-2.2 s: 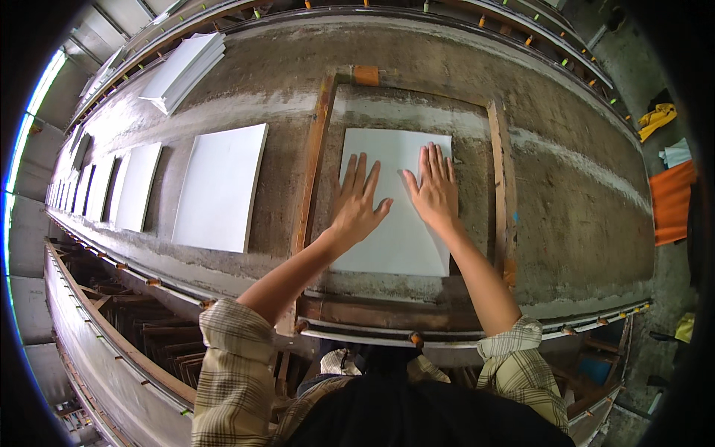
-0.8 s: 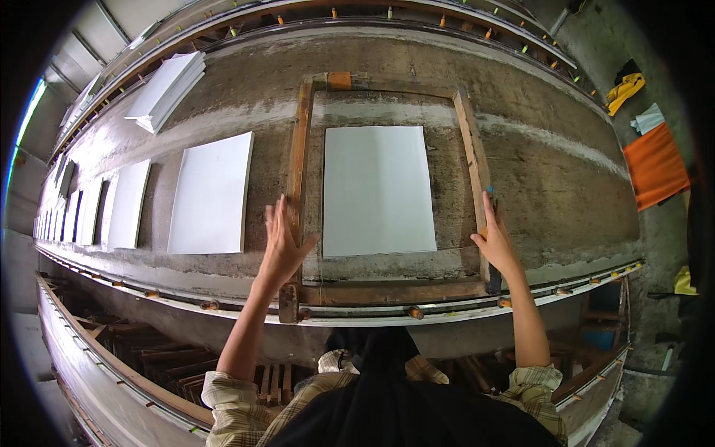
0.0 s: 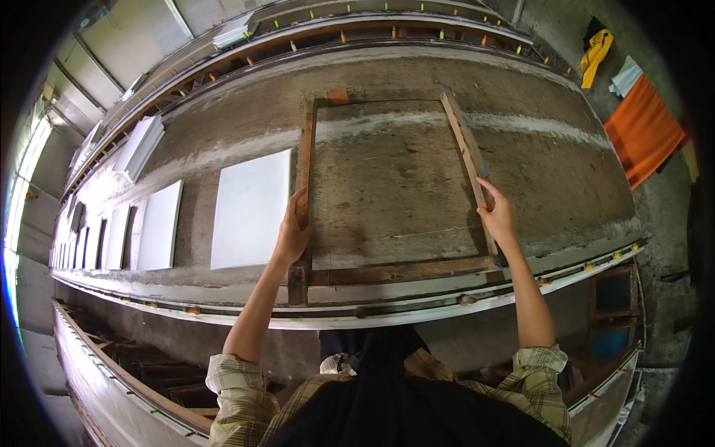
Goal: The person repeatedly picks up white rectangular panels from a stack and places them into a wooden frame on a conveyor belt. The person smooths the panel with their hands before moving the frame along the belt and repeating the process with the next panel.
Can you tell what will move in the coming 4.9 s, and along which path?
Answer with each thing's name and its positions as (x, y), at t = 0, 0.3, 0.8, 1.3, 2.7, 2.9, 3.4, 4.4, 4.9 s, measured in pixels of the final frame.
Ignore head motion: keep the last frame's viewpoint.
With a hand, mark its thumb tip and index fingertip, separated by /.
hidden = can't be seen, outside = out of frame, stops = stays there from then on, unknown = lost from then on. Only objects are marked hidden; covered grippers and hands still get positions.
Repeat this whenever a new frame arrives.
wooden frame: (394, 184) (403, 187) (432, 196) (426, 192) (405, 174) stops
left hand: (310, 229)/(305, 189) (319, 238)/(315, 198) (343, 245)/(355, 217) (373, 251)/(360, 210) (184, 280)/(174, 258) (164, 273)/(158, 252) (119, 282)/(114, 267) (97, 273)/(96, 263) (87, 267)/(87, 260)
right hand: (479, 212)/(477, 180) (486, 219)/(485, 193) (512, 224)/(512, 216) (515, 220)/(514, 210) (213, 280)/(210, 254) (188, 277)/(185, 249) (128, 286)/(123, 270) (105, 270)/(105, 259) (97, 267)/(99, 258)

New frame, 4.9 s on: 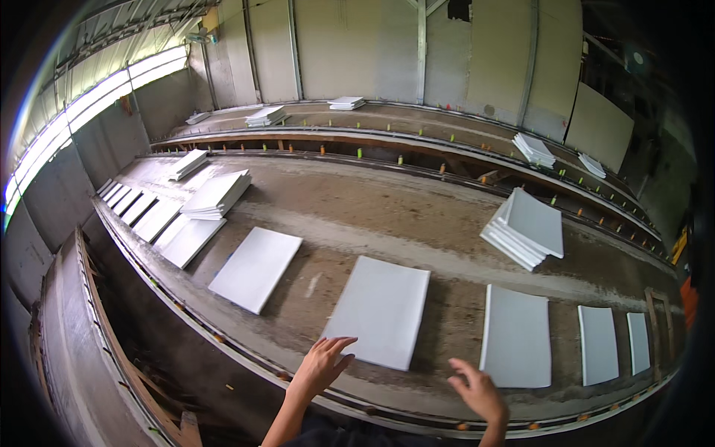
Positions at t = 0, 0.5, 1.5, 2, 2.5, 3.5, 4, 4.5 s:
white rectangular panel: (217, 191) (217, 191) (216, 194) (215, 186) (282, 248) (476, 379) (565, 396) (627, 393)
left hand: (353, 357)/(354, 339) (239, 322)/(242, 308) (199, 213)/(198, 213) (188, 207)/(198, 200) (244, 264)/(260, 232) (424, 396)/(429, 354) (526, 417)/(530, 378) (604, 403)/(613, 374)
right hand: (451, 379)/(456, 361) (303, 336)/(315, 322) (229, 215)/(237, 203) (229, 203)/(251, 200) (295, 305)/(321, 303) (489, 424)/(498, 414) (564, 432)/(564, 426) (617, 423)/(614, 419)

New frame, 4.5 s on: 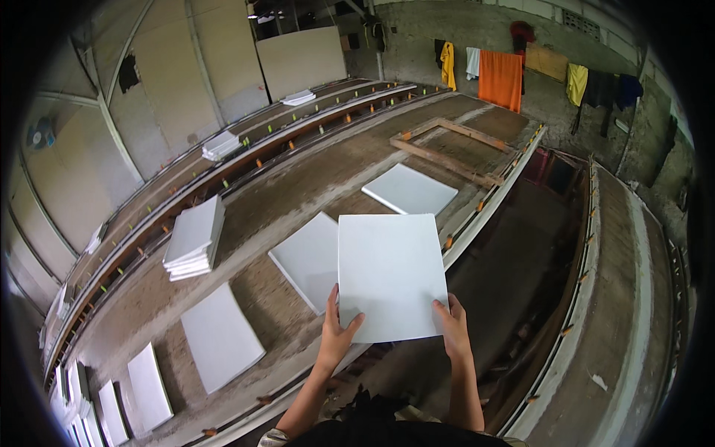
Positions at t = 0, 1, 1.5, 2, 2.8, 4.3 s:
white rectangular panel: (391, 277) (475, 162) (479, 145) (463, 153) stops
left hand: (362, 315)/(336, 284) (462, 195)/(442, 180) (478, 173)/(460, 164) (461, 177)/(454, 170) (461, 182)/(457, 181) (461, 178)/(451, 165)
right hand: (436, 301)/(433, 296) (501, 185)/(497, 186) (492, 151)/(487, 149) (473, 146)/(468, 145) (464, 159)/(461, 154) (470, 164)/(462, 155)

